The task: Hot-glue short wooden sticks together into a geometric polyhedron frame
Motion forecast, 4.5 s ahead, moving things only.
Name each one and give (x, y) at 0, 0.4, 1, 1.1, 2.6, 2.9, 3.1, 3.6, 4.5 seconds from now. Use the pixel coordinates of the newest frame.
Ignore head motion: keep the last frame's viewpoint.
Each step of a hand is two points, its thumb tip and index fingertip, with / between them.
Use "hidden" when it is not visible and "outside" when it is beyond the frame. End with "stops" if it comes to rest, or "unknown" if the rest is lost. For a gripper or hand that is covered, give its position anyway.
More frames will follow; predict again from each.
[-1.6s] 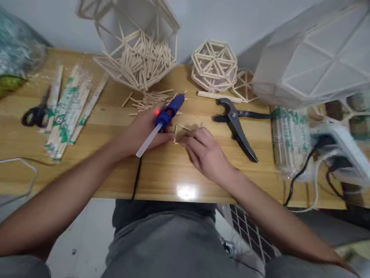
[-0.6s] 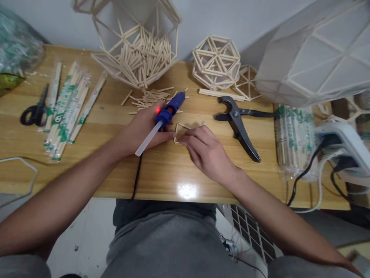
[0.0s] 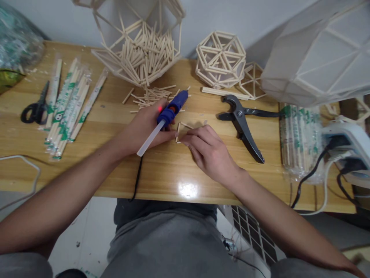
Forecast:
blue hot glue gun: (172, 110) (172, 110) (161, 109) (156, 110) hidden (164, 123) (159, 117) (161, 115) (165, 115)
left hand: (178, 136)/(169, 121) (177, 135)/(169, 121) (177, 126)/(164, 126) (172, 124)/(159, 129) unknown
right hand: (188, 145)/(174, 141) (188, 144)/(174, 141) (196, 142)/(196, 130) (196, 141)/(197, 129) (197, 140)/(193, 126) (196, 140)/(193, 126) (196, 141)/(193, 127) (196, 141)/(193, 129) (195, 140)/(192, 130)

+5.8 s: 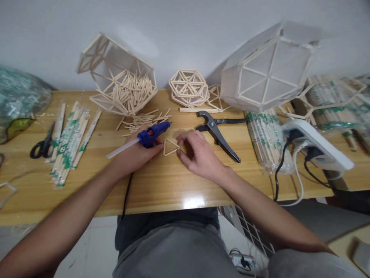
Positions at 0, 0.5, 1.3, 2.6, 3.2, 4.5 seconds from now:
blue hot glue gun: (153, 134) (144, 129) (135, 122) (139, 120) (140, 122) (146, 125)
short wooden stick: hidden hidden (161, 127) (178, 124) (179, 123) (183, 123)
left hand: (164, 145)/(158, 143) (158, 136)/(153, 145) (144, 130)/(147, 137) (142, 122)/(147, 136) (142, 124)/(143, 138) (151, 129)/(150, 137)
right hand: (181, 151)/(176, 143) (181, 146)/(181, 136) (166, 128)/(162, 131) (180, 127)/(175, 123) (180, 126)/(177, 125) (183, 125)/(180, 125)

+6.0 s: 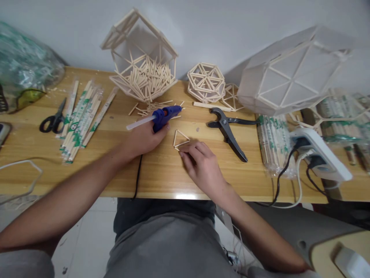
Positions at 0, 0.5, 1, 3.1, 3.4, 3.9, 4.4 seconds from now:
blue hot glue gun: (165, 116) (165, 116) (165, 116) (149, 105) (151, 107) (159, 114) (159, 114)
short wooden stick: hidden hidden hidden hidden (187, 116) (195, 120) (194, 120)
left hand: (167, 123)/(166, 122) (167, 122)/(165, 120) (168, 123)/(165, 122) (159, 112)/(153, 114) (161, 114)/(155, 119) (163, 115)/(162, 129) (164, 115)/(160, 130)
right hand: (183, 154)/(178, 153) (183, 153)/(176, 154) (183, 153)/(176, 155) (176, 117)/(173, 122) (189, 120)/(185, 118) (192, 122)/(191, 120) (193, 122)/(190, 121)

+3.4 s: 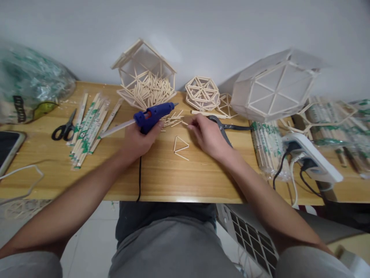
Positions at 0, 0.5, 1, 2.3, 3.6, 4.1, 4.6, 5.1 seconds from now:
blue hot glue gun: (153, 116) (160, 122) (160, 122) (161, 122) (162, 123) (165, 127) (176, 133) (176, 133)
short wooden stick: (186, 124) (193, 127) (192, 127) (193, 151) (192, 153) stops
left hand: (162, 122)/(157, 127) (164, 123)/(163, 136) (165, 123)/(162, 136) (168, 125)/(163, 136) (167, 126)/(160, 140) (171, 134)/(165, 137) (180, 144)/(173, 138) (182, 146)/(174, 139)
right hand: (188, 127)/(184, 125) (191, 129)/(189, 127) (191, 129)/(189, 128) (195, 155)/(190, 153) (196, 161)/(189, 158) (198, 163)/(188, 158) (196, 164)/(187, 158) (194, 164)/(186, 158)

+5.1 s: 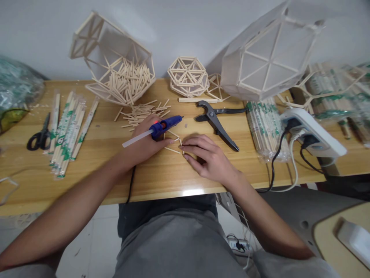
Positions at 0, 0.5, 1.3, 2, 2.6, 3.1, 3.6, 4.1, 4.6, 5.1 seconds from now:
blue hot glue gun: (164, 126) (165, 126) (166, 130) (166, 129) (158, 124) (154, 128) (150, 125) (158, 127) stops
left hand: (172, 139)/(163, 133) (173, 140)/(163, 134) (171, 140)/(165, 137) (171, 139)/(165, 136) (168, 134)/(164, 131) (161, 136)/(156, 136) (160, 136)/(152, 137) (167, 141)/(161, 137) (170, 142)/(162, 137) (167, 139)/(159, 137)
right hand: (187, 157)/(177, 151) (186, 157)/(177, 152) (186, 157)/(176, 151) (186, 157)/(177, 151) (182, 162)/(176, 155) (181, 163)/(178, 158) (181, 163)/(177, 156) (179, 153)/(181, 138) (179, 150)/(179, 138) (182, 149)/(178, 138)

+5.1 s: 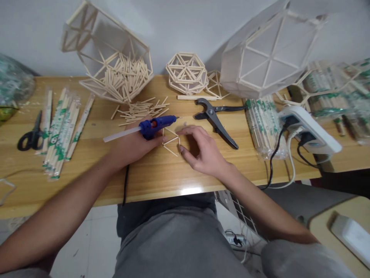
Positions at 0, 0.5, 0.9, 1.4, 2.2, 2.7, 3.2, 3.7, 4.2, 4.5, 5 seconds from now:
blue hot glue gun: (156, 126) (150, 125) (150, 125) (152, 130) (155, 139) (155, 139) (155, 139) (153, 135) (155, 126) (161, 130) (161, 130)
right hand: (181, 148)/(177, 136) (182, 161)/(182, 151) (178, 158)/(179, 151) (179, 158)/(179, 153) (182, 159)/(180, 152) (179, 159)/(178, 151) (180, 158)/(178, 150) (182, 157)/(179, 149) (187, 152)/(182, 148) (185, 153)/(179, 151) (184, 153)/(179, 152)

